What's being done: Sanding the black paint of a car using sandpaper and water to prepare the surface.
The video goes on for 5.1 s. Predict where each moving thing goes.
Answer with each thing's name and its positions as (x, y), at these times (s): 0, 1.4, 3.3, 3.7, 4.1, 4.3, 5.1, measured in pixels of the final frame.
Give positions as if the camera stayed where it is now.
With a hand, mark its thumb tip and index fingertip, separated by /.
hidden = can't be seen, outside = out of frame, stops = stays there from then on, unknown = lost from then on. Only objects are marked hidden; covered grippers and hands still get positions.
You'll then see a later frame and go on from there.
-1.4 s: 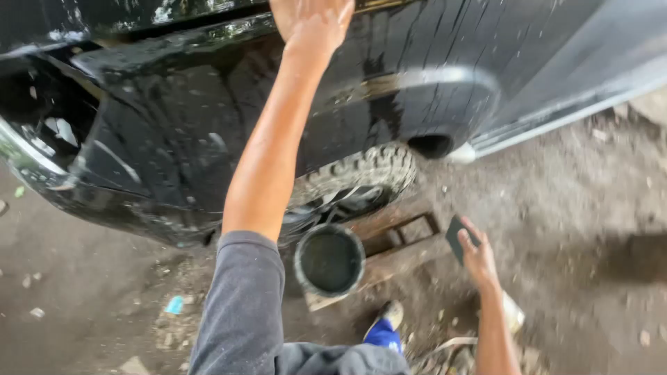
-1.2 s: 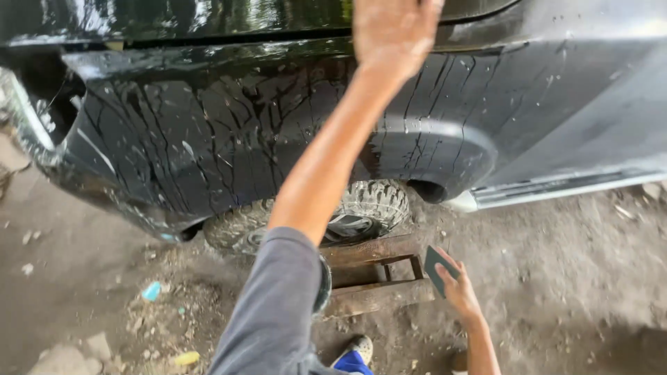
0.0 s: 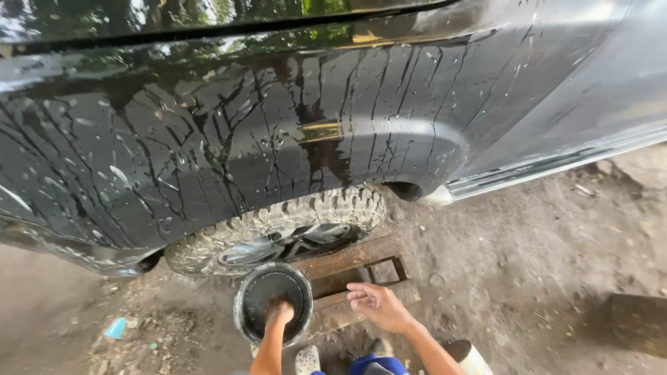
left hand: (289, 301)/(282, 296) outside unknown
right hand: (354, 307)/(349, 286) outside unknown

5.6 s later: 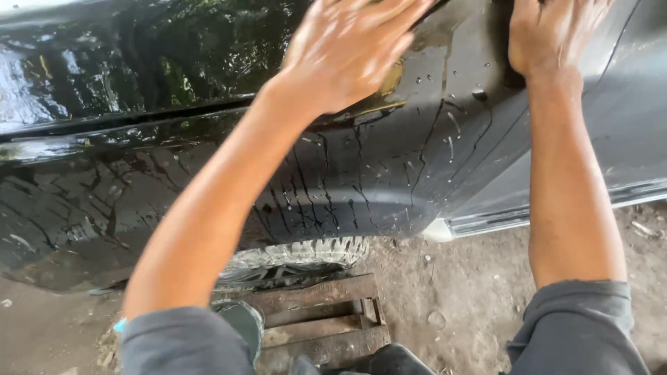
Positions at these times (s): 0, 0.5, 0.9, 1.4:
gray-green sandpaper sheet: (379, 25) (361, 12) (403, 5) outside
left hand: (392, 49)/(405, 4) (383, 79)/(399, 37) (412, 66)/(431, 23) (429, 35)/outside

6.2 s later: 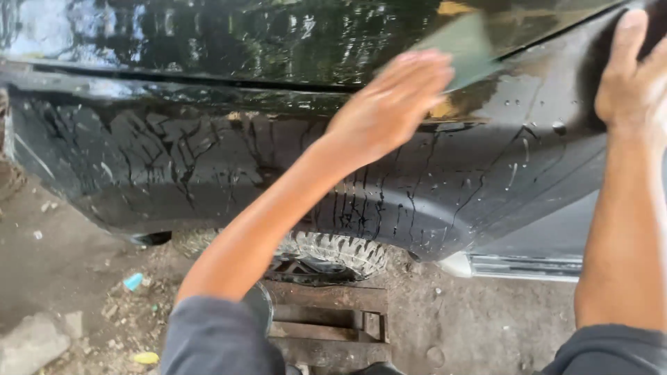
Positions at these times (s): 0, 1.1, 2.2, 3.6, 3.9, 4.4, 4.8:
gray-green sandpaper sheet: (456, 52) (429, 8) (338, 98) (385, 92) (209, 102) (198, 102) (194, 106)
left hand: (434, 98)/(450, 65) (418, 50)/(416, 25) (169, 30)/outside (161, 29)/outside (167, 49)/outside (163, 46)/outside (159, 40)/outside
right hand: (637, 31)/(658, 15) (641, 32)/outside (346, 107)/(324, 89) (378, 104)/(371, 85) (234, 114)/(190, 101) (210, 118)/(177, 97) (205, 119)/(177, 98)

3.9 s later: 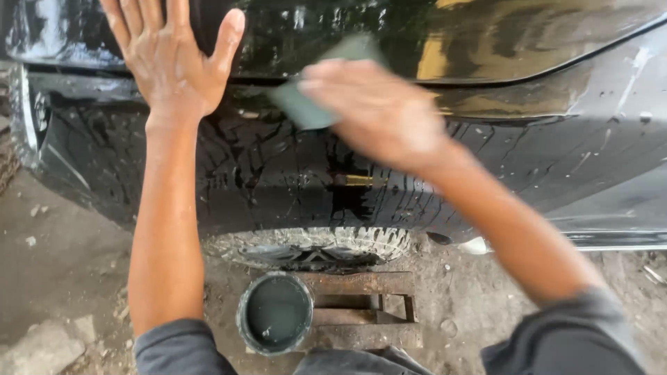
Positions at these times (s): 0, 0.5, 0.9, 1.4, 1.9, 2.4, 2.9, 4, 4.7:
gray-green sandpaper sheet: (323, 83) (311, 84) (307, 88) (509, 67) (549, 41) (598, 37) (572, 66) (448, 24) outside
left hand: (233, 22)/outside (234, 19)/outside (234, 12)/outside (225, 31)/outside (194, 49)/outside (213, 30)/outside unknown
right hand: (341, 96)/(313, 83) (317, 101)/(294, 78) (311, 102)/(294, 80) (490, 96)/(498, 60) (528, 74)/(522, 62) (554, 74)/(552, 49) (536, 87)/(534, 68) (446, 56)/(450, 23) (491, 22)/outside

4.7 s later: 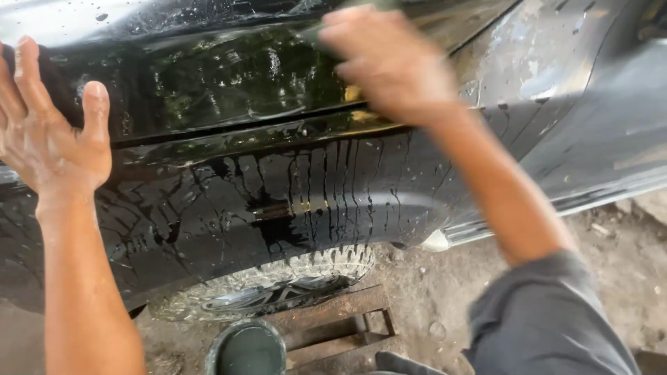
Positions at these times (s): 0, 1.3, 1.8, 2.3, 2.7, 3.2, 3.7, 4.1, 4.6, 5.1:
gray-green sandpaper sheet: (349, 23) hidden (363, 81) (371, 95) (344, 112) (351, 111) (354, 104) (221, 104) (560, 233) hidden
left hand: (96, 104)/(30, 55) (103, 89)/(27, 52) unknown
right hand: (341, 69)/(326, 37) (374, 105)/(361, 81) (353, 109)/(340, 78) (370, 120)/(363, 99) (331, 136)/(314, 114) (330, 138)/(318, 116) (336, 128)/(327, 106) (238, 125)/(221, 93) (571, 249)/(563, 265) unknown

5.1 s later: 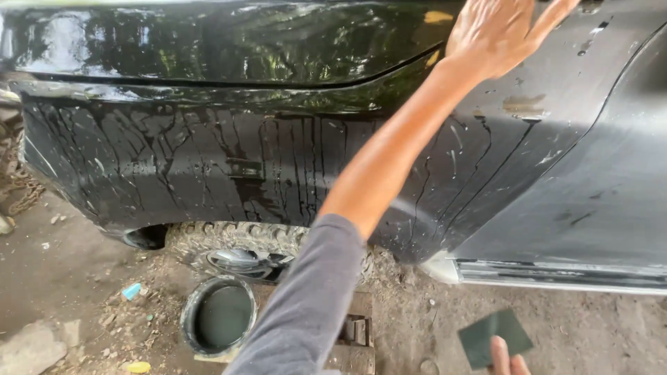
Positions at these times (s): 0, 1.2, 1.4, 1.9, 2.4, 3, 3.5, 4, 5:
gray-green sandpaper sheet: hidden hidden hidden hidden (345, 30) (393, 16) (368, 6) outside outside

